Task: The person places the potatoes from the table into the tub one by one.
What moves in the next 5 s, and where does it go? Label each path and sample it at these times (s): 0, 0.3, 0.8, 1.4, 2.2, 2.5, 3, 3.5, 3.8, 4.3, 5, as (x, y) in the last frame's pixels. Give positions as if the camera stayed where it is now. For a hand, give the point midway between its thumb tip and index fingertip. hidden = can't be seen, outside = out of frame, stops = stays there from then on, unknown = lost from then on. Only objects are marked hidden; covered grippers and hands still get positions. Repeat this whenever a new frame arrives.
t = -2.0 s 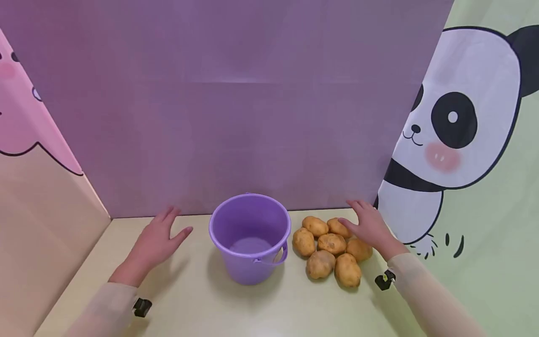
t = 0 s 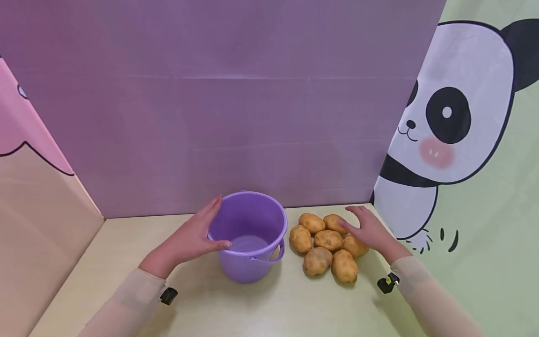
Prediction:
yellow-brown potato: (355, 244) (355, 244) (355, 244) (355, 245) (358, 240) (358, 234) (353, 224) (341, 219) (334, 215) (320, 206) (293, 197)
right hand: (333, 214) (340, 224) (342, 234) (339, 237) (342, 233) (342, 227) (336, 218) (324, 214) (316, 211) (303, 203) (275, 195)

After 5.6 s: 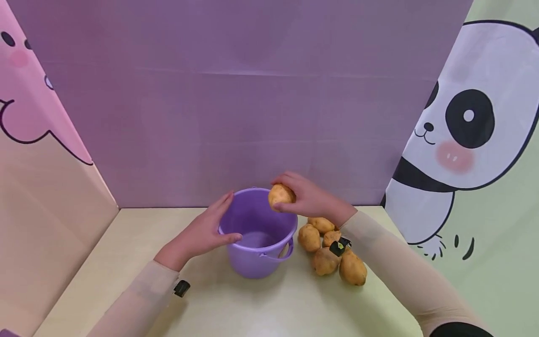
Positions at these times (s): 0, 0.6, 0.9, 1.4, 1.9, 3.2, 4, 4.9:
yellow-brown potato: (281, 197) (266, 203) (260, 205) (255, 205) (251, 208) (254, 247) stops
right hand: (264, 197) (250, 201) (244, 203) (240, 204) (236, 207) (296, 214) (330, 239) (335, 259)

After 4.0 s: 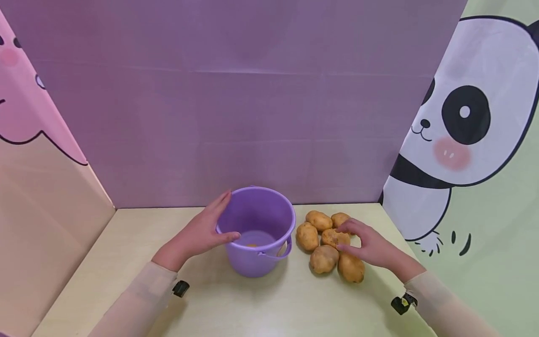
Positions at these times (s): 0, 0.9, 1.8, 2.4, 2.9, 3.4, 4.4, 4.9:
yellow-brown potato: (351, 267) (351, 267) (351, 265) (352, 264) (352, 257) (350, 247) (333, 220) (325, 208)
right hand: (328, 237) (333, 257) (334, 264) (334, 262) (334, 256) (331, 245) (316, 220) (308, 208)

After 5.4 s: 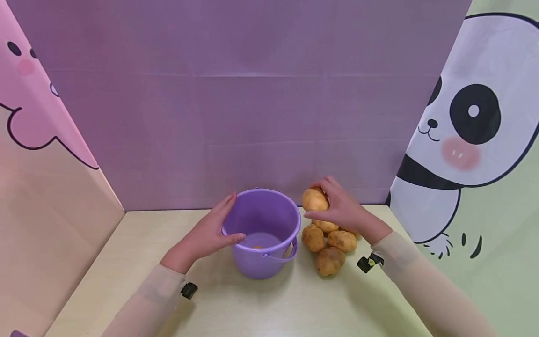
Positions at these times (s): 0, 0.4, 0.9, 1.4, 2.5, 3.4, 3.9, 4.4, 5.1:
yellow-brown potato: (315, 201) (301, 197) (286, 196) (274, 198) (262, 205) (263, 236) stops
right hand: (299, 202) (285, 201) (271, 200) (259, 202) (248, 207) (256, 204) (283, 205) (304, 224) (314, 248)

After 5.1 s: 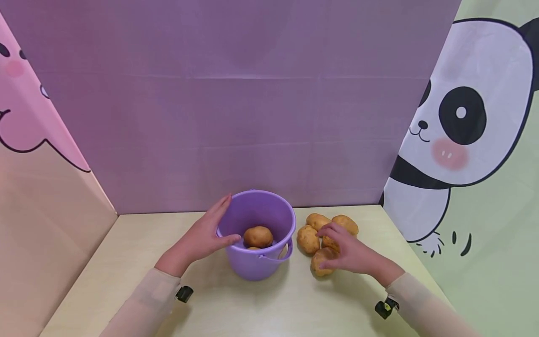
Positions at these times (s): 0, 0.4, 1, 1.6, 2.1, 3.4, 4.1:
dusty brown potato: (324, 262) (324, 262) (324, 263) (323, 264) (322, 263) (320, 240) (311, 220)
right hand: (308, 248) (309, 256) (309, 261) (308, 263) (308, 262) (305, 238) (296, 219)

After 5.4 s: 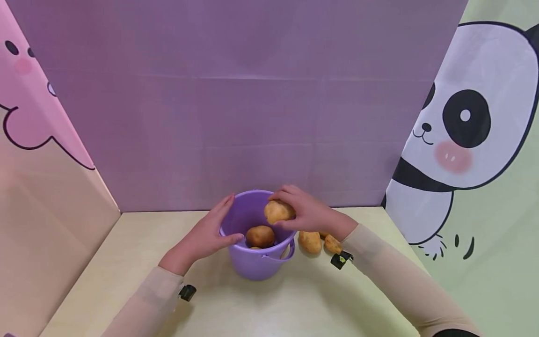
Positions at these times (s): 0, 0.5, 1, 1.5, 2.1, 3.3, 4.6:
dusty brown potato: (280, 213) (277, 214) (275, 215) (274, 218) (275, 238) stops
right hand: (264, 212) (262, 213) (262, 214) (261, 218) (265, 215) (318, 222) (324, 241)

